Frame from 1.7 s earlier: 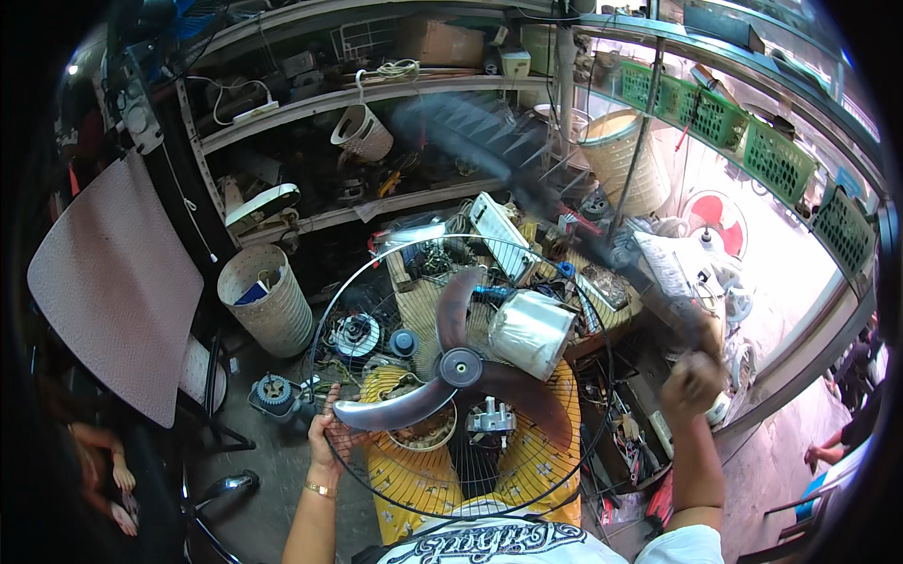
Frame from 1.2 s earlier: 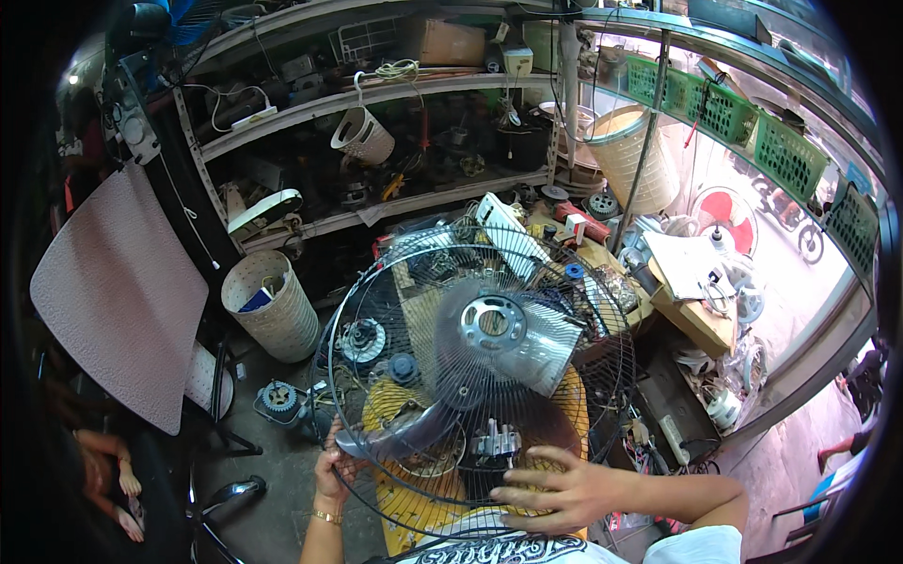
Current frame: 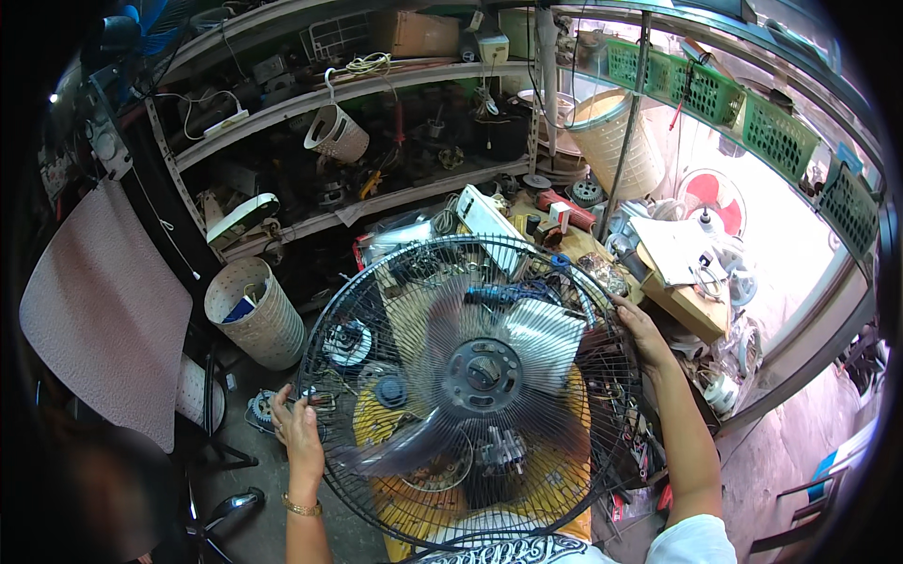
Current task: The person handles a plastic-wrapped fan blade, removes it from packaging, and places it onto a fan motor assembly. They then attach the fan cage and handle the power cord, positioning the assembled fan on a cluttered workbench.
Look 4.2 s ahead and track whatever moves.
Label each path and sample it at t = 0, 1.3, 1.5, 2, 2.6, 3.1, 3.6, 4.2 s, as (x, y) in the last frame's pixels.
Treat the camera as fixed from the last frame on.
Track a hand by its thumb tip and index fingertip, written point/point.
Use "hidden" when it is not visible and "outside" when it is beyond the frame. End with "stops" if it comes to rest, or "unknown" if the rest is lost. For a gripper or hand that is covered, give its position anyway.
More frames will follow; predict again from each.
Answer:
black wire fan guard with round hub plate: (477, 384) (459, 397) (464, 397) (463, 396) (463, 400) (452, 402) stops
wire fan guard with blade and motor parts: (468, 406) (464, 420) (468, 418) (470, 418) (470, 423) (447, 419) stops
left hand: (308, 408)/(312, 401) (296, 422)/(283, 392) (287, 420)/(278, 393) (287, 417)/(291, 394) (289, 410)/(289, 391) (307, 464)/(311, 447) (308, 460)/(308, 455) (297, 451)/(309, 441)
right hand: (619, 308)/(609, 295) (580, 309)/(585, 301) (591, 319)/(593, 302) (603, 331)/(595, 316) (602, 352)/(603, 330) (605, 367)/(615, 331) (605, 358)/(609, 327) (601, 365)/(610, 328)

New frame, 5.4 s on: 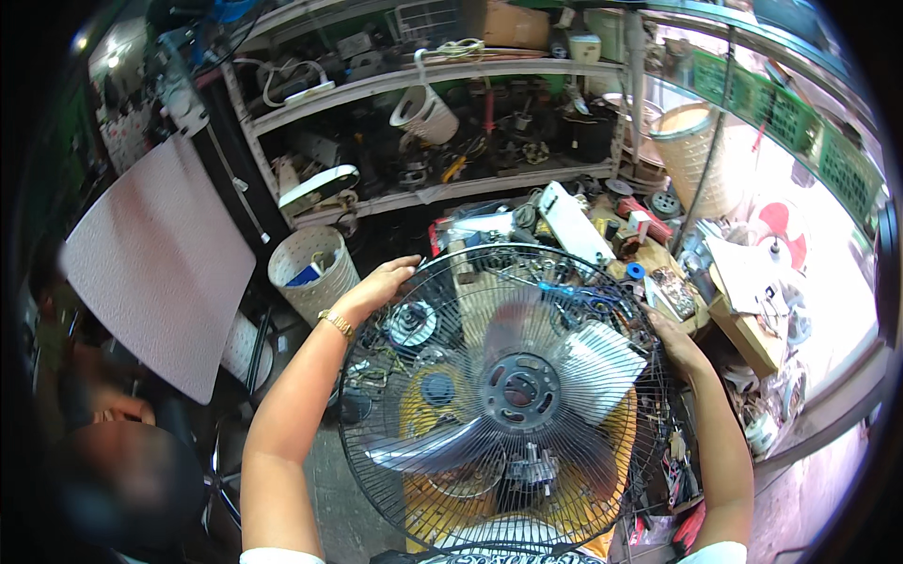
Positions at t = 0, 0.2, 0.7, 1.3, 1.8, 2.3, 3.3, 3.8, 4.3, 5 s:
black wire fan guard with round hub plate: (514, 395) (508, 397) (504, 397) (500, 395) (498, 396) (502, 400) (511, 402) (519, 391) (503, 389) (512, 372)
left hand: (413, 270)/(423, 264) (413, 270)/(426, 265) (534, 233)/(528, 223) (585, 262)/(569, 263) (581, 263)/(569, 264) (577, 261)/(573, 266) (583, 264)/(571, 266) (577, 278)/(577, 246) (358, 472)/(361, 443) (353, 338)/(377, 324)
right hand: (652, 316)/(640, 308) (646, 318)/(635, 311) (641, 317)/(631, 309) (611, 270)/(600, 265) (604, 273)/(594, 276) (691, 301)/(662, 300) (707, 373)/(683, 357) (685, 364)/(674, 352) (667, 325)/(642, 321) (682, 365)/(698, 337)

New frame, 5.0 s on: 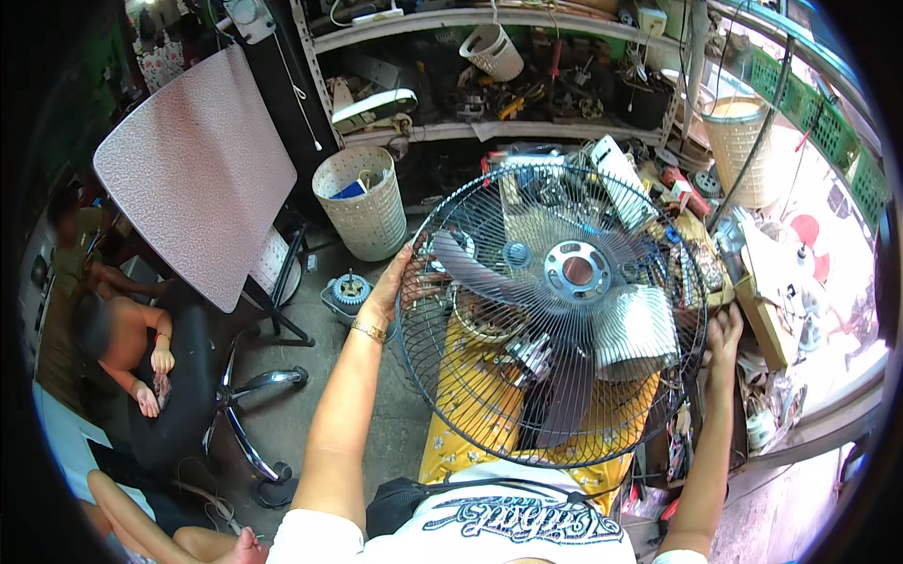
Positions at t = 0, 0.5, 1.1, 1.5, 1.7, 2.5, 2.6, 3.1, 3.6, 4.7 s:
black wire fan guard with round hub plate: (562, 296) (564, 301) (566, 298) (565, 297) (562, 296) (641, 298) (669, 290) (786, 244) (756, 286) (684, 169)
wire fan guard with blade and motor parts: (550, 317) (553, 319) (563, 316) (563, 315) (559, 314) (624, 309) (649, 300) (763, 260) (740, 296) (676, 184)
left hand: (409, 243)/(432, 236) (425, 417)/(436, 397) (419, 421)/(436, 381) (401, 379)/(431, 352) (407, 382)/(445, 353) (460, 361)/(500, 325) (485, 337)/(528, 298) (645, 174)/(685, 192) (640, 221)/(667, 238) (585, 70)/(567, 78)
right hand: (714, 325)/(730, 306) (690, 249)/(688, 243) (691, 259)/(688, 253) (696, 335)/(681, 320) (690, 364)/(669, 348) (741, 418)/(700, 385) (751, 429)/(714, 389) (806, 462)/(804, 402) (791, 481)/(790, 436) (762, 262)/(743, 237)

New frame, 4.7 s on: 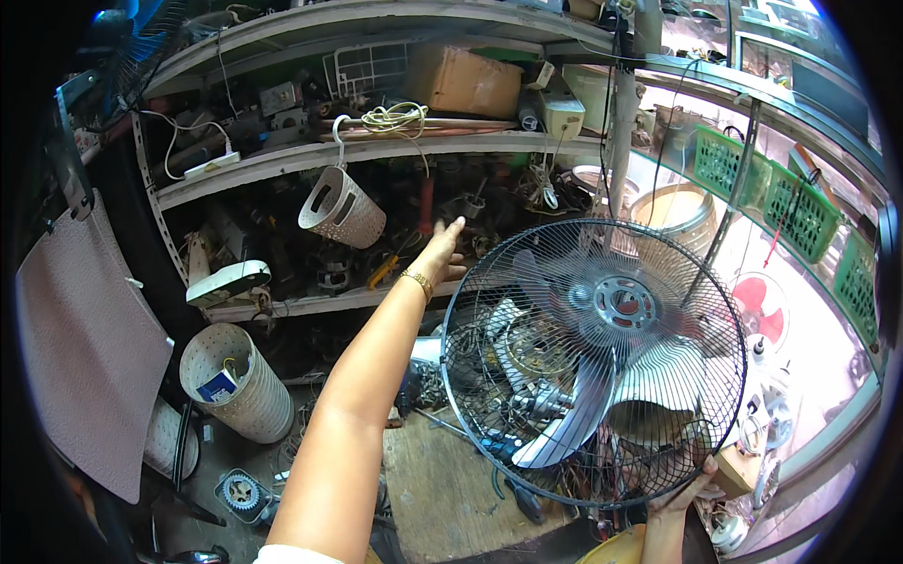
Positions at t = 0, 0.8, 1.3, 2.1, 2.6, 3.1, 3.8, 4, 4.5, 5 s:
black wire fan guard with round hub plate: (604, 345) (463, 234) (444, 204) (453, 223) (454, 231) (458, 275) (451, 347) (444, 358) (423, 365) (428, 357)
wire fan guard with blade and motor parts: (593, 369) (461, 259) (443, 221) (449, 239) (452, 246) (459, 302) (456, 373) (451, 382) (431, 392) (436, 381)
red soldering iron with coiled cream cord: (399, 127) (371, 113) (357, 167) (385, 307) (368, 350) (373, 478) outside outside (318, 519) outside
left hand: (461, 217)/(440, 223) (355, 173)/(349, 183) (370, 201)/(353, 203) (380, 271)/(377, 265) (367, 316)/(370, 307) (333, 383)/(370, 405) (396, 516)/(430, 555) (389, 560)/outside (280, 488)/(289, 445) outside
right hand: (712, 454)/(687, 418) (572, 289)/(536, 271) (469, 232)/(481, 235) (452, 260)/(447, 256) (480, 272)/(460, 260) (531, 356)/(505, 328) (542, 408)/(510, 391) (536, 412)/(509, 393) (527, 423)/(505, 403) (529, 426)/(506, 405)

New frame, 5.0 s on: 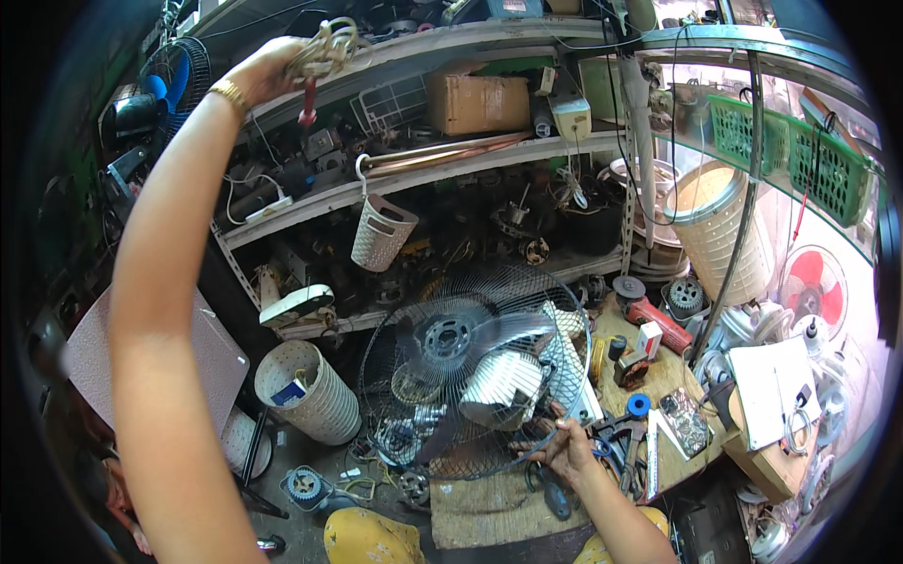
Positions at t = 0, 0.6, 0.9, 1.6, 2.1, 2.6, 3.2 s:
red soldering iron with coiled cream cord: (325, 56) (416, 53) (427, 58) (405, 101) (412, 133) (404, 139) (404, 139)
left hand: (315, 50)/(324, 54) (389, 46)/(396, 31) (399, 53)/(407, 32) (391, 97)/(401, 97) (390, 114)/(380, 119) (329, 326)/(322, 317) (337, 377)/(372, 383)
right hand: (556, 423)/(542, 403) (560, 427)/(545, 410) (559, 429)/(546, 408) (562, 426)/(547, 408) (566, 424)/(556, 404) (555, 417)/(544, 400) (586, 398)/(567, 388)

